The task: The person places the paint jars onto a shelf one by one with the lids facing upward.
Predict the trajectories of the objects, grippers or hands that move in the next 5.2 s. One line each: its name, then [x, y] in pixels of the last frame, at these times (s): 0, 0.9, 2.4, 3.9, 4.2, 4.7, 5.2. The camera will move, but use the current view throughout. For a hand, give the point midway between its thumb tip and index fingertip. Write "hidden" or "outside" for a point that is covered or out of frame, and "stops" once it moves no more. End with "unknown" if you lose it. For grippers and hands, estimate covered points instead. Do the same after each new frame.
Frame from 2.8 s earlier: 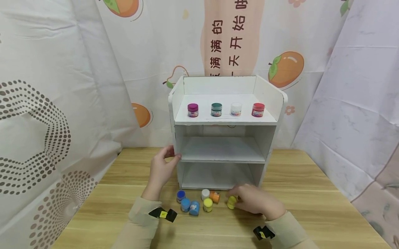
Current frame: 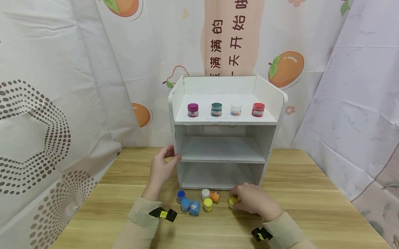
yellow paint jar: [233, 203] [235, 194] [251, 162] [252, 151] stops
right hand: [238, 207] [238, 197] [256, 163] [258, 151] stops

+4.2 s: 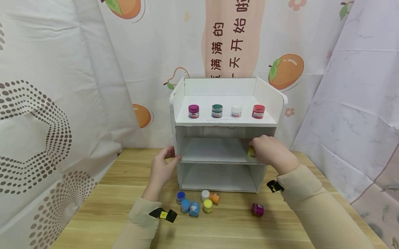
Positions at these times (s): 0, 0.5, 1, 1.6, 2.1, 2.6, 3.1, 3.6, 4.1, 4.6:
right hand: [258, 151] [259, 152] [260, 151] [253, 152] [249, 167] [250, 179] [255, 195] [257, 207] [259, 213] [260, 213]

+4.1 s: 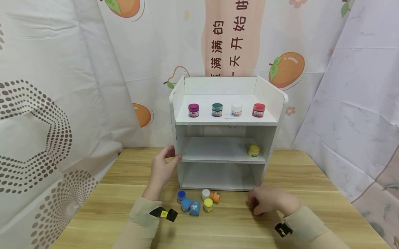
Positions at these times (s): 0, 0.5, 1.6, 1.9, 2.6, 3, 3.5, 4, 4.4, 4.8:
dark magenta paint jar: [257, 208] [258, 207] [248, 191] [244, 193] [237, 198] [235, 201] stops
right hand: [260, 211] [260, 212] [250, 197] [246, 198] [238, 203] [236, 205] [238, 193] [238, 203] stops

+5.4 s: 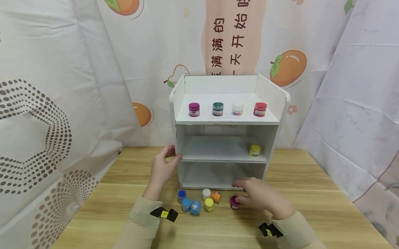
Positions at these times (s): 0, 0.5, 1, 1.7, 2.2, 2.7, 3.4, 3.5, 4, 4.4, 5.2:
dark magenta paint jar: [235, 203] [235, 203] [235, 202] [235, 200] [238, 193] [240, 188] [243, 165] [242, 161] [239, 150] stops
right hand: [238, 195] [237, 200] [238, 208] [236, 205] [240, 196] [242, 191] [246, 167] [246, 162] [241, 153] stops

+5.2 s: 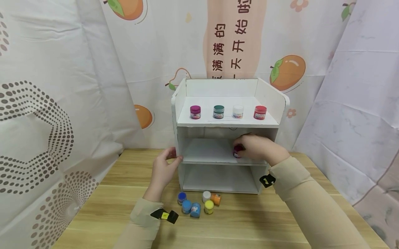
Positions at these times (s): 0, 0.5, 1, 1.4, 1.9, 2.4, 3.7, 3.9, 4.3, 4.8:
right hand: [241, 154] [238, 151] [236, 153] [233, 160] [225, 171] [218, 179] [213, 206] [213, 210] stops

